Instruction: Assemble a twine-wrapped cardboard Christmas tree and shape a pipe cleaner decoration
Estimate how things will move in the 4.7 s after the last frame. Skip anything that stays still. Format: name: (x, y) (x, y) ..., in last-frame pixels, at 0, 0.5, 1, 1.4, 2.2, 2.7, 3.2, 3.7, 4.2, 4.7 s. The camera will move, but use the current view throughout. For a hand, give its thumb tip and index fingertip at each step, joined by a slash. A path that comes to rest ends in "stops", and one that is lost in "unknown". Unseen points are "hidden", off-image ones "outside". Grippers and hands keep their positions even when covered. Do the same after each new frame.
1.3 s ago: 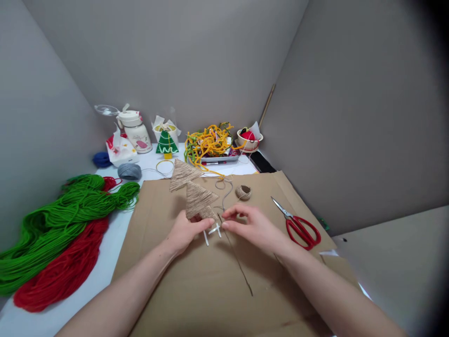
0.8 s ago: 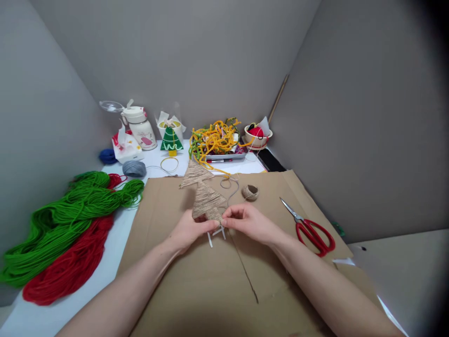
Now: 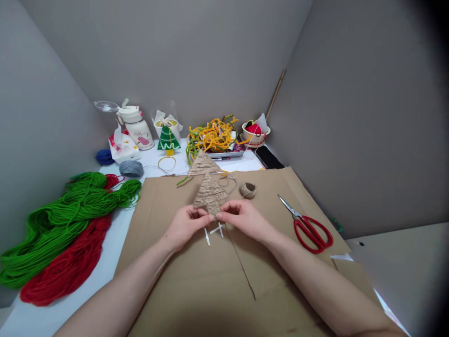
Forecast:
twine-wrapped cardboard tree: (209, 188) (211, 189) (188, 181) (191, 182) (188, 188) (187, 192) (187, 194) (184, 192) (186, 191) (186, 188)
rectangular cardboard piece: (256, 262) (256, 262) (255, 252) (290, 275) (278, 273) stops
left hand: (214, 217)/(208, 222) (214, 219)/(213, 215) (199, 203)/(194, 201) (203, 207)/(197, 203) (204, 209)/(204, 202) (208, 211)/(206, 203) (207, 212)/(207, 203) (197, 199)/(195, 198) (188, 193)/(193, 193) (194, 197)/(196, 200)
right hand: (219, 215)/(221, 218) (219, 216)/(222, 221) (242, 258)/(233, 230) (257, 240)/(249, 225) (210, 208)/(212, 211) (212, 211)/(214, 213) (215, 206)/(214, 213) (210, 208)/(213, 211) stops

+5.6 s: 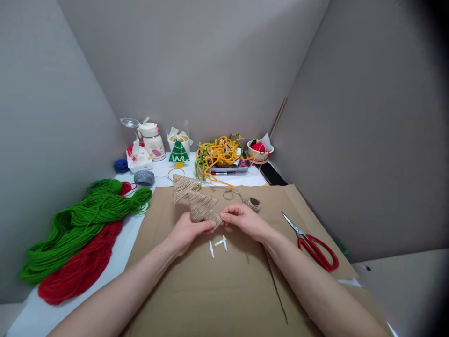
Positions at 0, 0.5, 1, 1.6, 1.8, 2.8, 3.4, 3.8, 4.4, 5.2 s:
twine-wrapped cardboard tree: (197, 201) (186, 232) (185, 233) (190, 229) (194, 217) (184, 213) (187, 207) (186, 207) (186, 209) (184, 211)
thin white tape roll: (176, 174) (176, 174) (176, 180) (251, 205) (240, 229) (217, 239) (222, 217) (221, 216) (217, 223) (224, 227)
left hand: (215, 224)/(216, 221) (205, 256)/(203, 252) (204, 256)/(203, 252) (208, 252)/(206, 249) (214, 239)/(211, 236) (195, 240)/(199, 237) (200, 223)/(202, 222) stops
right hand: (221, 217)/(220, 223) (193, 169)/(188, 170) (176, 172)/(176, 174) (263, 221)/(258, 221) (253, 242)/(249, 245) (239, 226)/(231, 221) (240, 212)/(234, 210) (237, 224)/(234, 209) (228, 227)/(227, 213) (239, 225)/(232, 226)

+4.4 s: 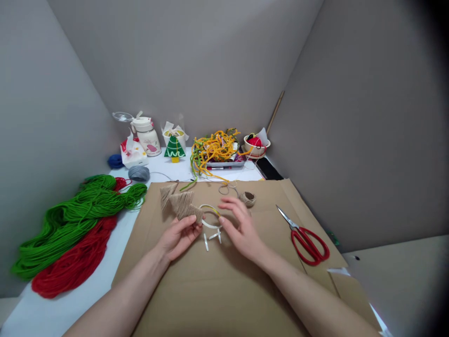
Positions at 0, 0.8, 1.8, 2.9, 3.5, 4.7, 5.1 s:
thin white tape roll: (210, 216) (217, 221) (221, 214) (212, 214) (214, 217) (214, 223) (215, 224)
right hand: (221, 220)/(220, 207) (231, 219)/(225, 220) (238, 215)/(234, 214) (220, 219)/(217, 221) (225, 221)/(220, 220) (223, 226)/(219, 223) (225, 225)/(220, 223)

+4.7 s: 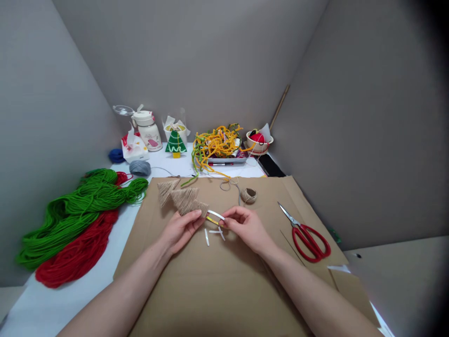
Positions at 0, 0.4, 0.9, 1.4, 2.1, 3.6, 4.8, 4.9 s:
twine-wrapped cardboard tree: (182, 198) (183, 199) (184, 199) (183, 199) (183, 199) (180, 198) (183, 189) (182, 189)
right hand: (224, 222)/(221, 219) (227, 220)/(221, 219) (226, 222)/(222, 221) (228, 221)/(222, 219) (229, 219)/(223, 218) (230, 215)/(228, 216) (212, 208)/(213, 214) (211, 209)/(213, 213)

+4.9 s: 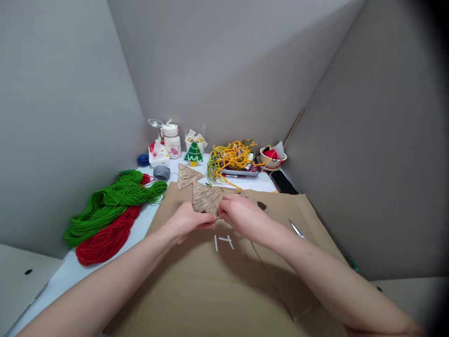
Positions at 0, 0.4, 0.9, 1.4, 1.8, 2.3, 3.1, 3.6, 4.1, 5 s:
twine-wrapped cardboard tree: (201, 194) (203, 193) (200, 193) (202, 192) (202, 191) (202, 184) (199, 189) (195, 193) (190, 193) (190, 193)
thin white tape roll: (222, 218) (223, 219) (231, 220) (226, 220) (225, 220) (224, 213) (222, 213) (217, 217) (212, 216) (217, 219)
left hand: (219, 218)/(217, 213) (216, 219)/(214, 217) (217, 215)/(215, 214) (219, 214)/(216, 211) (217, 213)/(214, 212) (209, 209)/(207, 211) (209, 217)/(208, 216) (211, 213)/(211, 211) (212, 211)/(212, 209) (217, 210)/(216, 205)
right hand: (224, 214)/(225, 219) (224, 213)/(225, 217) (231, 209)/(230, 216) (225, 210)/(226, 214) (225, 209)/(224, 214) (226, 212)/(222, 204) (223, 212)/(223, 213) (219, 214)/(214, 206) (221, 204)/(218, 206) (217, 205)/(218, 211)

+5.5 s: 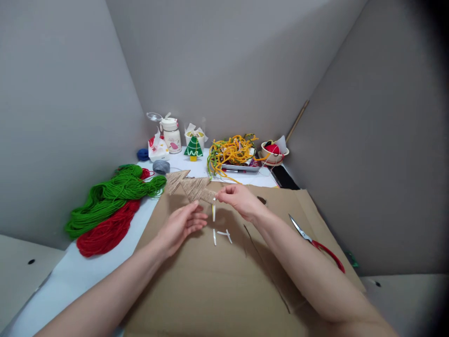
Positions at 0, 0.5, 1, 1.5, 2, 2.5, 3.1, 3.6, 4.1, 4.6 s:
twine-wrapped cardboard tree: (192, 188) (192, 220) (193, 221) (175, 213) (172, 212) (169, 214) (165, 183) (168, 187) (169, 190) (170, 185)
thin white tape roll: (214, 210) (213, 227) (216, 222) (207, 217) (210, 210) (208, 211) (208, 207) (206, 210) (205, 209) (212, 207)
left hand: (200, 207)/(205, 212) (212, 207)/(216, 204) (214, 206)/(214, 203) (201, 198)/(203, 197) (199, 196)/(198, 197) (198, 195)/(196, 196) (200, 194)/(200, 196) (200, 198)/(207, 195) (204, 199)/(208, 196) (200, 202)/(207, 198)
right hand: (216, 197)/(218, 201) (218, 206)/(221, 211) (215, 205)/(216, 210) (203, 219)/(199, 199) (204, 213)/(200, 206) (205, 212)/(201, 205) (206, 209)/(202, 202) (210, 207)/(201, 194) (212, 207)/(199, 195) (221, 199)/(214, 190)

